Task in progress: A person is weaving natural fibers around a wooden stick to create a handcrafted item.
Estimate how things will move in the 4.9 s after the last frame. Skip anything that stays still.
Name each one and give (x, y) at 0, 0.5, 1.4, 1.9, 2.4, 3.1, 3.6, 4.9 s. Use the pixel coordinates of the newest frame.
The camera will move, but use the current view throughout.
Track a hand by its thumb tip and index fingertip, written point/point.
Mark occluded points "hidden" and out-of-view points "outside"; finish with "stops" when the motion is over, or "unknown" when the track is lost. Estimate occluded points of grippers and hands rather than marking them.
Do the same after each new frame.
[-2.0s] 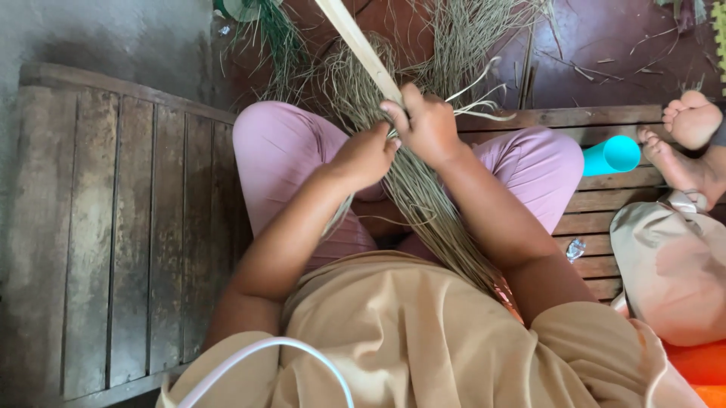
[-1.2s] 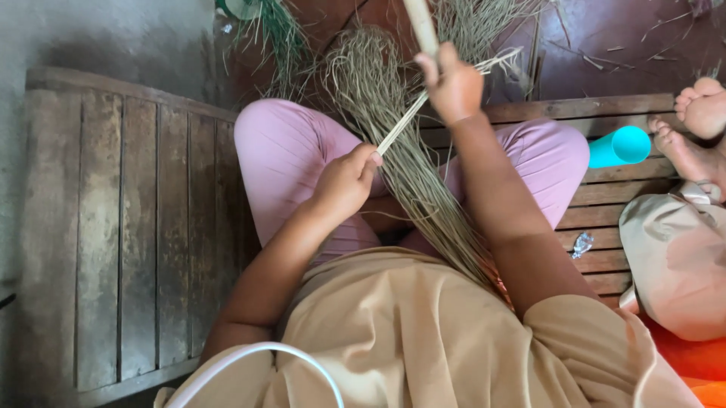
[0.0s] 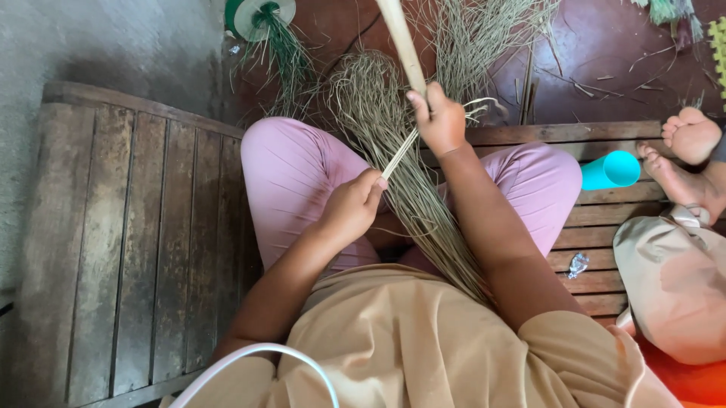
flat wooden stick: (411, 62) (336, 93) (440, 53) (366, 96) (415, 68) (456, 55) (390, 129) (465, 83)
small bunch of pale fiber strips: (391, 167) (372, 152) (375, 155) (388, 157) (368, 158) (343, 131) (299, 82) (335, 100)
left hand: (382, 185)/(385, 182) (376, 165)/(375, 167) (360, 175)/(370, 172) (384, 165)/(387, 167) (354, 173)/(361, 182) (329, 156)/(341, 155) (295, 95)/(312, 100) (334, 116)/(343, 120)
right hand: (404, 97)/(421, 98) (366, 140)/(384, 141) (431, 82)/(431, 88) (379, 130)/(395, 127) (409, 89)/(423, 94) (444, 83)/(452, 78) (420, 151)/(423, 152) (451, 90)/(458, 92)

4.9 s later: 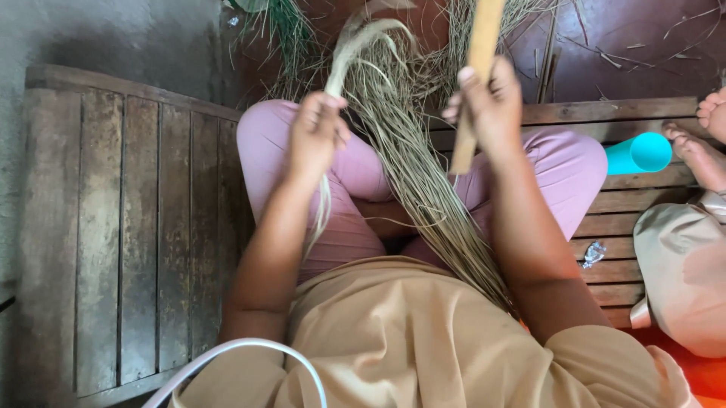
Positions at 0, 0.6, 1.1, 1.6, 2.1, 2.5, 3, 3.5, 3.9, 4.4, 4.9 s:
flat wooden stick: (480, 62) (415, 82) (452, 50) (473, 43) (463, 60) (381, 99) (368, 83) (397, 82) (424, 80) (434, 61) (413, 68)
small bunch of pale fiber strips: (335, 84) (403, 140) (359, 136) (302, 78) (335, 81) (306, 60) (389, 132) (372, 120) (337, 116) (342, 85) (330, 66)
left hand: (334, 102)/(343, 106) (400, 148)/(402, 155) (346, 148)/(358, 158) (302, 104)/(310, 107) (331, 98)/(346, 100) (296, 79)/(319, 85) (388, 133)/(391, 137) (363, 119)/(369, 117) (318, 115)/(323, 110) (333, 123)/(315, 68) (397, 89)/(409, 82)
right hand: (463, 71)/(472, 73) (404, 106)/(415, 102) (439, 71)/(456, 86) (464, 60)/(464, 66) (453, 86)/(442, 90) (401, 121)/(397, 121) (393, 119)/(390, 140) (422, 118)/(414, 144) (447, 110)/(434, 152) (435, 88)/(419, 117) (412, 96)/(399, 103)

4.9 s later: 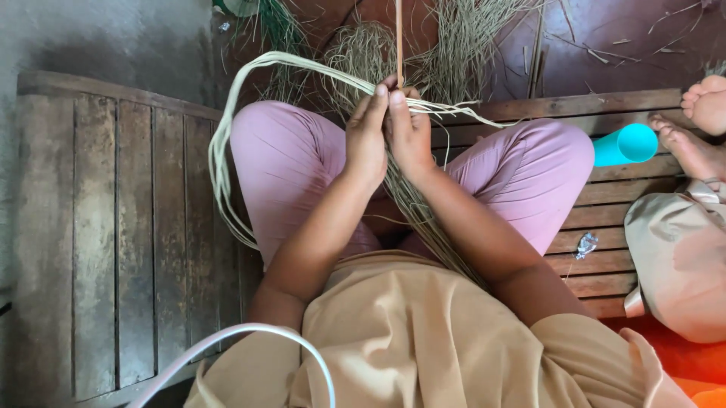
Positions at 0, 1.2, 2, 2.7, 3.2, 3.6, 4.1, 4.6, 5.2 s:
flat wooden stick: (399, 66) (399, 84) (396, 74) (393, 75) (399, 87) (400, 75) (387, 76) (383, 81) (440, 53)
small bunch of pale fiber strips: (318, 66) (305, 67) (309, 66) (334, 61) (327, 94) (352, 88) (353, 93) (335, 94) (357, 63)
left hand: (383, 87)/(395, 80) (306, 59)/(324, 66) (343, 69)/(361, 58) (381, 84)/(388, 93) (289, 65)/(303, 67) (374, 89)/(389, 85) (371, 93)/(383, 110) (315, 74)/(329, 78) (311, 95)/(353, 82)
right hand: (399, 94)/(387, 101) (404, 119)/(407, 120) (395, 99)/(384, 97) (389, 97)/(388, 110) (397, 132)/(398, 161) (385, 103)/(385, 102) (383, 99)/(376, 107) (389, 119)/(387, 149) (438, 79)/(420, 116)

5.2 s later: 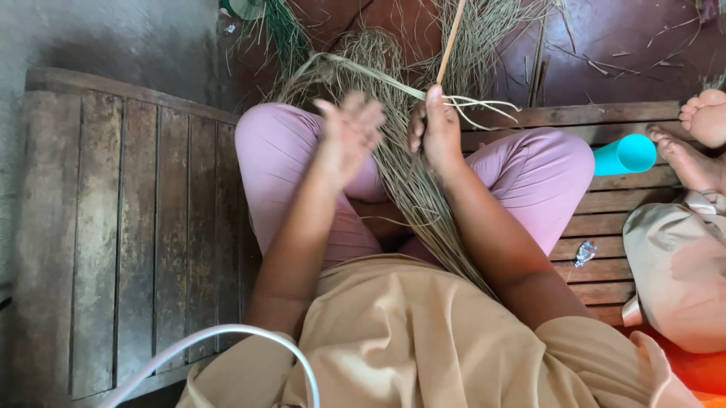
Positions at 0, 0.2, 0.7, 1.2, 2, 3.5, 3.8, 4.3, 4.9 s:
flat wooden stick: (445, 62) (434, 69) (403, 79) (350, 102) (423, 61) (371, 94) (371, 94) (373, 96) (367, 105)
small bunch of pale fiber strips: (363, 70) (368, 78) (370, 85) (364, 128) (362, 105) (392, 129) (395, 129) (399, 132) (403, 140)
left hand: (317, 100)/(358, 89) (400, 112)/(414, 102) (392, 106)/(398, 115) (364, 101)/(363, 96) (380, 178)/(384, 192) (397, 141)/(396, 141) (398, 144)/(396, 142) (402, 144)/(399, 143) (398, 151)/(399, 157)
right hand: (442, 88)/(423, 123) (430, 92)/(408, 129) (400, 111)/(389, 114) (371, 142)/(372, 145) (431, 89)/(426, 123) (397, 123)/(389, 126) (397, 123)/(387, 127) (401, 126)/(388, 125) (401, 134)/(386, 127)

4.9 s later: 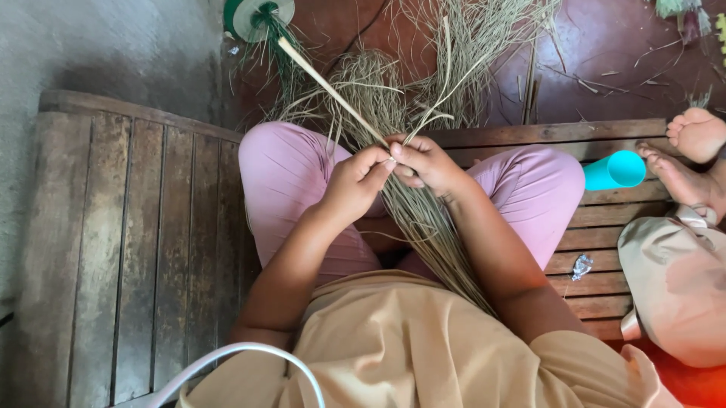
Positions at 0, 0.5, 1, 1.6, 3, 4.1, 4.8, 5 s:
flat wooden stick: (361, 120) (384, 93) (491, 77) (368, 112) (366, 116) (433, 74) (485, 66) (442, 83)
small bunch of pale fiber strips: (396, 153) (377, 158) (347, 124) (377, 166) (373, 166) (395, 183) (359, 171) (361, 170)
left hand: (390, 164)/(391, 169) (364, 174)/(369, 174) (341, 143)/(344, 145) (380, 173)/(375, 175) (380, 177)/(375, 177) (387, 201)/(385, 204) (357, 178)/(353, 179) (356, 177)/(353, 178)
right hand: (394, 147)/(380, 141) (404, 119)/(394, 120) (461, 98)/(475, 96) (375, 149)/(387, 145) (370, 152)/(385, 150) (423, 94)/(431, 105) (473, 74)/(463, 74) (435, 100)/(426, 104)

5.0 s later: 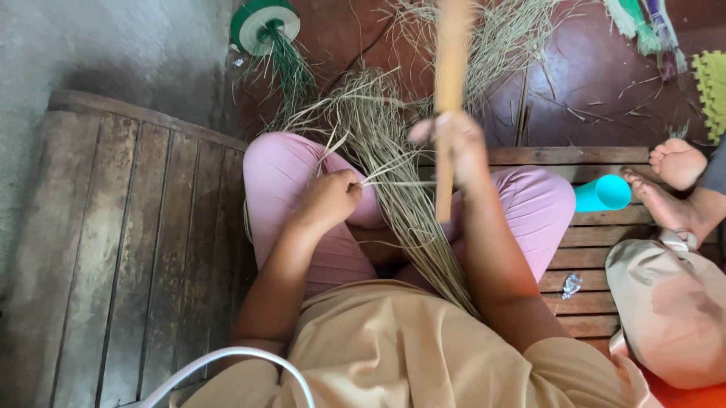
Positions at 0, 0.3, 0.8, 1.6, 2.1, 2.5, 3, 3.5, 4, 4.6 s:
flat wooden stick: (449, 102) (373, 128) (374, 129) (486, 87) (468, 99) (465, 99) (472, 89) (482, 84) (442, 95) (433, 101)
small bunch of pale fiber strips: (366, 181) (379, 182) (378, 178) (353, 145) (322, 132) (335, 136) (339, 139) (342, 139) (346, 142) (346, 144)
left hand: (362, 187)/(358, 189) (379, 191)/(377, 186) (382, 187)/(379, 186) (345, 161)/(348, 167) (320, 147)/(327, 146) (331, 150)/(339, 149) (335, 155)/(341, 156) (338, 155)/(343, 157) (343, 158)/(348, 160) (344, 156)/(350, 156)
right hand: (442, 117)/(433, 120) (373, 158)/(375, 166) (372, 158)/(386, 162) (472, 94)/(465, 75) (469, 100)/(453, 103) (453, 108)/(447, 91) (458, 104)/(458, 96) (474, 101)/(478, 91) (441, 107)/(444, 92) (431, 123)/(437, 89)

